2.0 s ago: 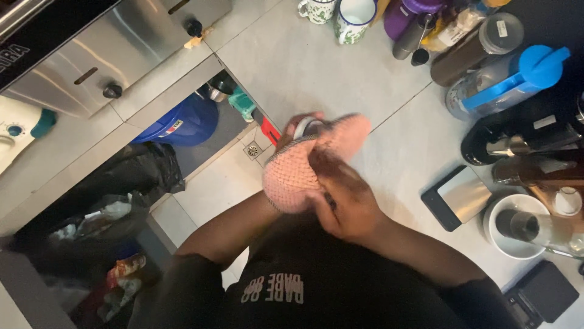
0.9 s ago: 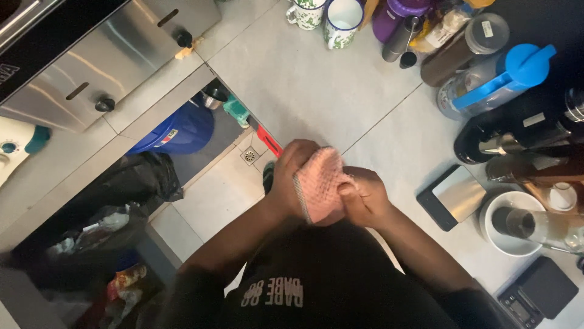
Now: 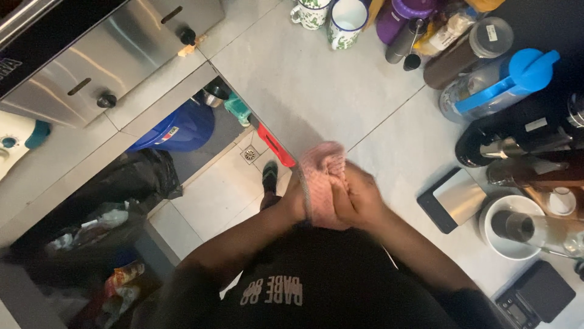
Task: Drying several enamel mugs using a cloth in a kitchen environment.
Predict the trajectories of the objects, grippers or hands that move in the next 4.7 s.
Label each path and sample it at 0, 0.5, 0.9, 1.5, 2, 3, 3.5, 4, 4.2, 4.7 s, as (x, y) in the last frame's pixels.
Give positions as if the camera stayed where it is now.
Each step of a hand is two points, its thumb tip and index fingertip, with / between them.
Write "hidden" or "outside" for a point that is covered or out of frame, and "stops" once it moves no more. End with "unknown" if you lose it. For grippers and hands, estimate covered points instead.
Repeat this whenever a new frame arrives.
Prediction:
pink cloth: (322, 181) (313, 173) (335, 181) (329, 177) (325, 177) (331, 120) (257, 57) (269, 54) (288, 58) (264, 7)
green-patterned enamel mug lid: hidden hidden (316, 184) (310, 176) (311, 175) (306, 132) (272, 90) (261, 51) (259, 42) (252, 40)
left hand: (335, 189)/(337, 173) (319, 165)/(332, 158) (313, 189)/(333, 149) (303, 146)/(343, 151) (310, 148)/(342, 151) (307, 126)/(322, 121) (281, 96)/(295, 97) (270, 50)/(280, 32) (269, 43)/(277, 23) (254, 16)/outside
right hand: (337, 177)/(325, 169) (335, 183)/(326, 181) (325, 188)/(342, 165) (334, 193)/(334, 175) (325, 185)/(330, 182) (332, 116)/(330, 90) (255, 80)/(271, 28) (257, 71)/(266, 44) (293, 50)/(293, 63) outside

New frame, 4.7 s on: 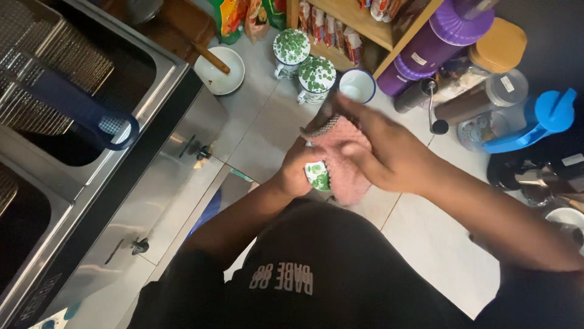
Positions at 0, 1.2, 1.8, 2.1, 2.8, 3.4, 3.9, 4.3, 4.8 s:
pink cloth: (343, 160) (316, 193) (366, 238) (402, 255) (438, 284) (448, 303) (432, 282) (433, 273) (442, 265)
green-patterned enamel mug lid: (318, 174) hidden hidden hidden hidden hidden hidden hidden (472, 295)
left hand: (317, 154)/(341, 126) (331, 192)/(360, 144) (342, 232)/(366, 198) (374, 227)/(393, 217) (425, 272)/(449, 266) (440, 279)/(446, 260) (465, 299)/(461, 269) (430, 268)/(433, 258) outside/(451, 256)
right hand: (349, 147)/(350, 100) (337, 180)/(335, 143) (370, 263)/(374, 202) (411, 271)/(414, 260) (434, 290)/(444, 274) (434, 290)/(469, 248) (427, 328)/(438, 274) (446, 290)/(448, 271) (425, 310)/(419, 284)

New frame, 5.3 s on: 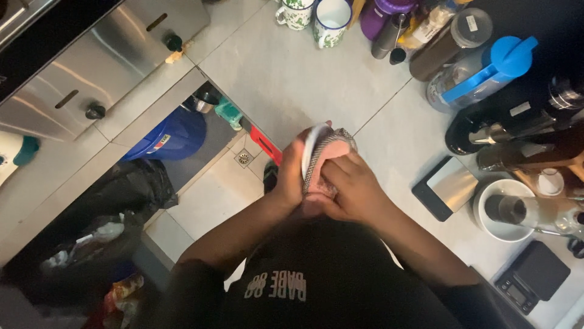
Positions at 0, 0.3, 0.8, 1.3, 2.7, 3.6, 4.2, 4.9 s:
pink cloth: (325, 163) (324, 171) (326, 151) (312, 162) (340, 162) (298, 109) (286, 42) (285, 67)
green-patterned enamel mug lid: (312, 151) (308, 158) (306, 170) hidden (315, 166) (278, 102) (240, 42) (255, 9)
left hand: (289, 134)/(327, 130) (317, 170)/(328, 123) (293, 149)/(336, 154) (314, 174)/(336, 140) (308, 140)/(324, 131) (280, 110)/(290, 68) (230, 30)/(258, 14) (243, 3)/outside
right hand: (311, 203)/(320, 176) (341, 228)/(306, 173) (318, 232)/(325, 169) (318, 192)/(318, 169) (332, 218)/(317, 191) (276, 127)/(279, 101) (251, 84)/(257, 45) (268, 46)/(289, 40)

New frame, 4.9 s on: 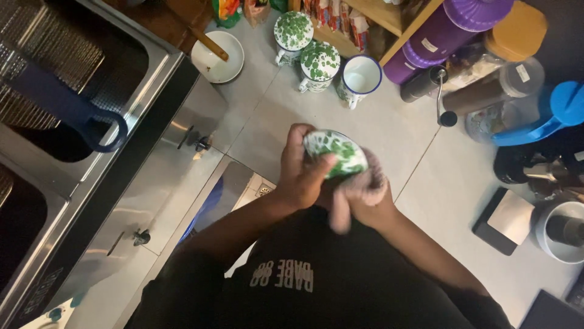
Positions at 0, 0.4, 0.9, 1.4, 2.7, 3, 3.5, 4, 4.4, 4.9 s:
pink cloth: (360, 187) (352, 168) (339, 182) (329, 175) (370, 206) (399, 224) (414, 278) (435, 300) (464, 322) outside
green-patterned enamel mug lid: (335, 153) (325, 170) hidden hidden hidden hidden hidden (470, 322) (461, 299) (459, 317)
left hand: (326, 155)/(323, 136) (329, 159)/(334, 166) (314, 171)/(339, 199) (326, 194)/(310, 151) (365, 211)/(372, 191) (365, 195)/(357, 170) (417, 281)/(434, 242) outside/(469, 312) (465, 298)/(456, 280) (470, 328)/(479, 310)
right hand: (342, 172)/(352, 150) (339, 179)/(349, 141) (335, 194)/(337, 160) (328, 226)/(315, 181) (408, 185)/(393, 206) (446, 216)/(427, 205) (416, 317)/(425, 278) (450, 302)/(450, 275) (481, 300)/(481, 287) (492, 313)/(497, 294)

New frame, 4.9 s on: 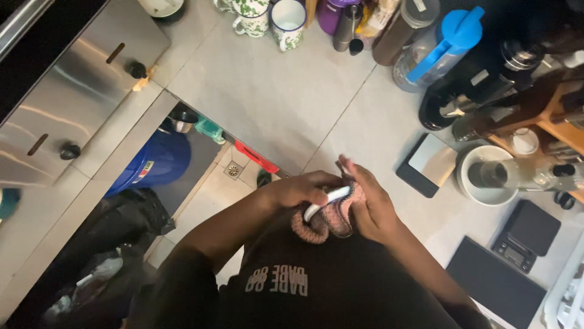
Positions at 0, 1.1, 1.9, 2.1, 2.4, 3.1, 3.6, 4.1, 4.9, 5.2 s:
pink cloth: (331, 215) (307, 168) (300, 151) (302, 161) (325, 151) (321, 175) (311, 169) (311, 161) (310, 154) (289, 133)
green-patterned enamel mug lid: (327, 200) hidden (271, 154) (262, 157) (265, 146) (286, 164) (289, 159) (256, 96) (221, 42) (206, 35)
left hand: (327, 202)/(353, 201) (289, 149)/(319, 132) (251, 141)/(301, 126) (240, 145)/(299, 121) (248, 142)/(283, 114) (294, 172)/(312, 130) (282, 158)/(310, 129) (275, 108)/(263, 81) (242, 63)/(216, 33) (251, 78)/(230, 53)
right hand: (359, 197)/(350, 164) (304, 212)/(316, 150) (306, 189)/(289, 169) (307, 181)/(301, 152) (341, 154)/(345, 140) (309, 183)/(310, 170) (304, 188)/(311, 170) (338, 163)/(334, 156) (312, 138)/(311, 129) (292, 140)/(296, 132)

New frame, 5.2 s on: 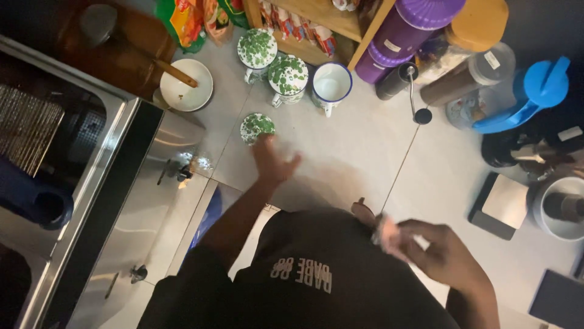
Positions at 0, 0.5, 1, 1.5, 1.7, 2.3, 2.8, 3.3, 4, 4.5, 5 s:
pink cloth: (383, 230) (415, 232) (459, 230) (493, 300) outside outside outside outside outside outside outside
green-patterned enamel mug with blue rim: (331, 87) (326, 84) (374, 225) outside outside outside outside outside outside outside outside
left hand: (298, 150)/(275, 133) (329, 106)/(322, 108) (352, 204)/(349, 214) (363, 321)/outside outside outside outside outside outside outside outside
right hand: (394, 243)/(388, 226) (457, 239)/(457, 229) (505, 245)/(492, 236) (541, 296)/(553, 271) outside outside outside outside outside outside outside

